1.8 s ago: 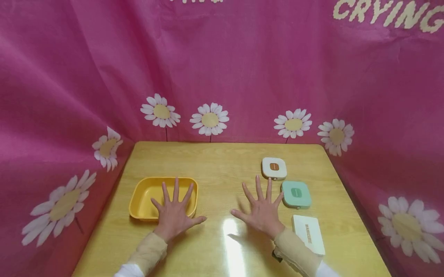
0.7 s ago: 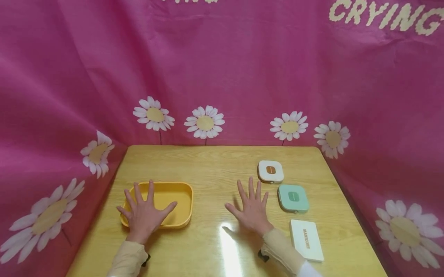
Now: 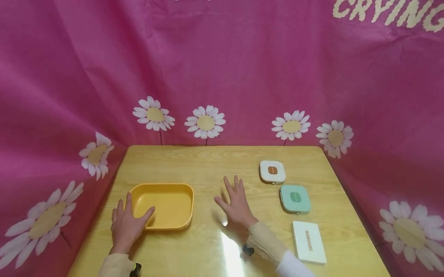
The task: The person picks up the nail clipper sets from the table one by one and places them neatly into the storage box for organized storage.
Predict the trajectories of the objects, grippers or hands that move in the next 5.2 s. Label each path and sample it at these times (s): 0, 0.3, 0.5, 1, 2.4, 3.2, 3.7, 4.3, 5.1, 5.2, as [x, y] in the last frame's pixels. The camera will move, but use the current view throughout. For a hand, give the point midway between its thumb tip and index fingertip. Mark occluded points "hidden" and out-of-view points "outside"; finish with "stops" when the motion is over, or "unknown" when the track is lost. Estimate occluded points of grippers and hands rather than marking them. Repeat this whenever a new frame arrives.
yellow plastic storage box: [160, 206] [160, 206] [160, 206] [160, 206] [160, 206] [165, 201] [171, 198] [181, 189] [193, 180] [194, 179]
left hand: [148, 197] [140, 199] [134, 199] [131, 203] [134, 207] [139, 202] [146, 198] [157, 190] [170, 180] [172, 179]
right hand: [223, 184] [215, 183] [209, 184] [202, 189] [195, 194] [201, 190] [206, 186] [214, 178] [224, 171] [226, 171]

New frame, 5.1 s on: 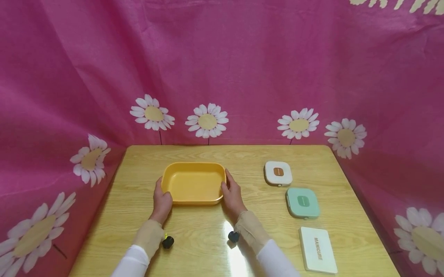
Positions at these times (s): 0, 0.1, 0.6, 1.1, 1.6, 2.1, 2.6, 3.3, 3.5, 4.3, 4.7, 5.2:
yellow plastic storage box: [194, 183] [196, 182] [204, 176] [209, 171] [213, 166] [216, 162] stops
left hand: [170, 183] [172, 182] [182, 175] [186, 171] [191, 167] [194, 162] [194, 161] [200, 160] [203, 160] [201, 160] [198, 161] [196, 162]
right hand: [227, 173] [229, 173] [236, 167] [240, 163] [244, 158] [246, 155] [246, 154] [251, 155] [257, 159] [287, 185] [303, 202] [306, 227]

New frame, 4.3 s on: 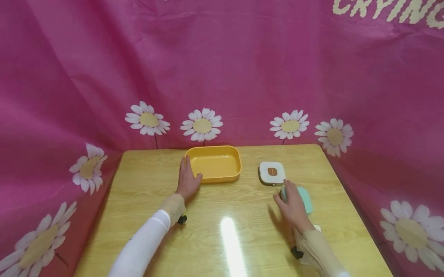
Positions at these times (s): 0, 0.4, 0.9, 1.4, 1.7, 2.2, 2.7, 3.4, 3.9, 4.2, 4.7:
white rectangular manicure set box: [312, 245] [312, 245] [312, 245] [312, 245] [311, 242] [309, 242] [300, 233] [278, 209] [266, 198] [261, 193] [253, 183]
right hand: [280, 184] [296, 200] [299, 223] [302, 231] [301, 231] [299, 231] [294, 223] [276, 201] [266, 190] [261, 186] [253, 178]

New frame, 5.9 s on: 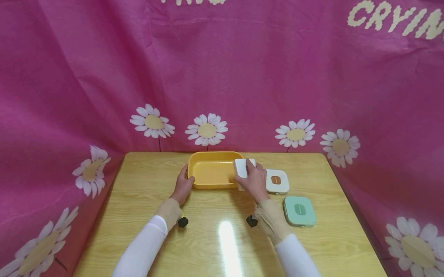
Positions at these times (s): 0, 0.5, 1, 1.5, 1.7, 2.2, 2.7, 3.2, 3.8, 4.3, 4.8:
white rectangular manicure set box: [246, 174] [240, 171] [235, 169] [228, 168] [228, 169] [230, 174] stops
right hand: [243, 166] [237, 164] [232, 164] [226, 163] [225, 166] [227, 169] [227, 169] [227, 170] [227, 170] [227, 168] [227, 163]

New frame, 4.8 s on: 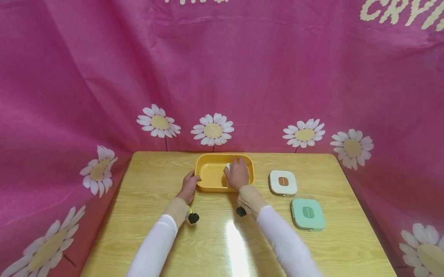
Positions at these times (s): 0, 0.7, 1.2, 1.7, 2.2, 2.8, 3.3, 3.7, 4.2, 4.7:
white square nail clipper case with brown label: [283, 182] [283, 182] [283, 182] [283, 182] [282, 182] [282, 182] [279, 179] [275, 174] [265, 170] [249, 166]
right hand: [233, 163] [257, 161] [272, 168] [275, 176] [275, 177] [274, 177] [272, 174] [268, 170] [259, 167] [243, 164]

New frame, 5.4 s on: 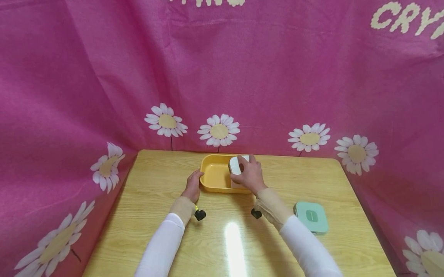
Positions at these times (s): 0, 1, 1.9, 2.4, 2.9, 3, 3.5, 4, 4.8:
white square nail clipper case with brown label: [241, 167] [221, 170] [217, 174] stops
right hand: [237, 164] [218, 169] [212, 170] [213, 170] unknown

